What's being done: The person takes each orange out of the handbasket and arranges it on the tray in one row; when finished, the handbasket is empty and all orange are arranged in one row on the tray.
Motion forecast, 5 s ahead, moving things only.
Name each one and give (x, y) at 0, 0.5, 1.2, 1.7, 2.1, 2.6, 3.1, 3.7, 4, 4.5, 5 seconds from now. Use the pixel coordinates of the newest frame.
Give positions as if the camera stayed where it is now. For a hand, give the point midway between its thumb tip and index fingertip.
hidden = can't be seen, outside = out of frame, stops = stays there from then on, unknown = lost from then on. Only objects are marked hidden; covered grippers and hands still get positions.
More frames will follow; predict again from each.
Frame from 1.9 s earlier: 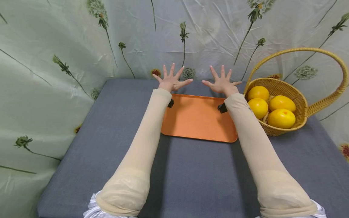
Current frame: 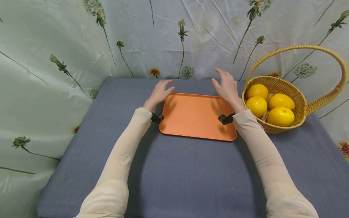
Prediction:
orange: (257, 106) (257, 106) (257, 106) (257, 106) (257, 106) (255, 105) (255, 104) (256, 103) (257, 101) (261, 96) (266, 91)
left hand: (172, 84) (167, 93) (164, 104) (165, 106) (165, 108) unknown
right hand: (213, 73) (225, 77) (255, 85) (262, 94) (256, 101) (253, 102) (253, 103) (254, 100) (256, 98) (262, 93) (267, 88)

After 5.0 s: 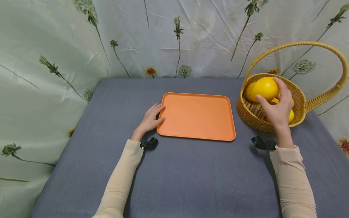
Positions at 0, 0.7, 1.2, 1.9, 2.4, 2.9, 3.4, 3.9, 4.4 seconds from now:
orange: (266, 90) (248, 91) (224, 96) (196, 97) (182, 100) (173, 100) (170, 102) (167, 104) (166, 106)
left hand: (163, 112) (164, 112) (164, 113) (163, 116) (163, 118) (163, 118) (163, 121) (163, 124) (163, 124)
right hand: (266, 87) (252, 89) (228, 91) (197, 90) (182, 93) (172, 93) (167, 95) (164, 97) (165, 98)

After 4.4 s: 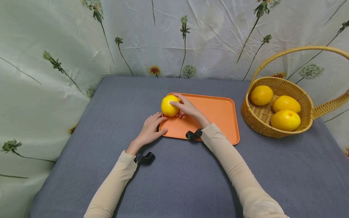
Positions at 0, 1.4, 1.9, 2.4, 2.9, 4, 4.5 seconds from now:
right hand: (169, 98) (197, 100) (223, 100) (244, 94) (264, 91) (272, 85) (267, 86)

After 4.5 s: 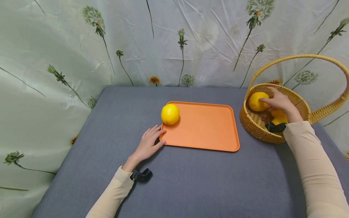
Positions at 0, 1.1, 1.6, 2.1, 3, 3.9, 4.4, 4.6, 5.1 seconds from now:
orange: (258, 102) (259, 103) (265, 99) (270, 100) (271, 102) (247, 105) (228, 110) (222, 111) (208, 116)
right hand: (263, 92) (255, 99) (261, 95) (267, 94) (270, 96) (246, 103) (227, 107) (220, 109) (204, 114)

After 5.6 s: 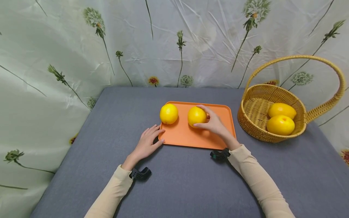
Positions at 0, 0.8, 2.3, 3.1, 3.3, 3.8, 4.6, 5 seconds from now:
orange: (197, 117) (188, 117) stops
right hand: (194, 115) (185, 115) (186, 113) (189, 114) (193, 115) (208, 119) (244, 121) (267, 115)

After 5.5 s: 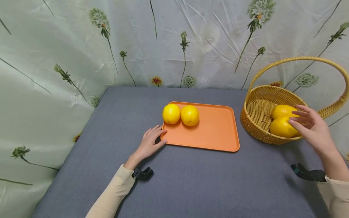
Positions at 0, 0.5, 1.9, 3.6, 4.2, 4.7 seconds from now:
orange: (284, 127) (284, 127) (273, 127) (275, 114) (267, 110) (251, 110)
right hand: (293, 113) (297, 114) (266, 122) (273, 116) (265, 115) (251, 116)

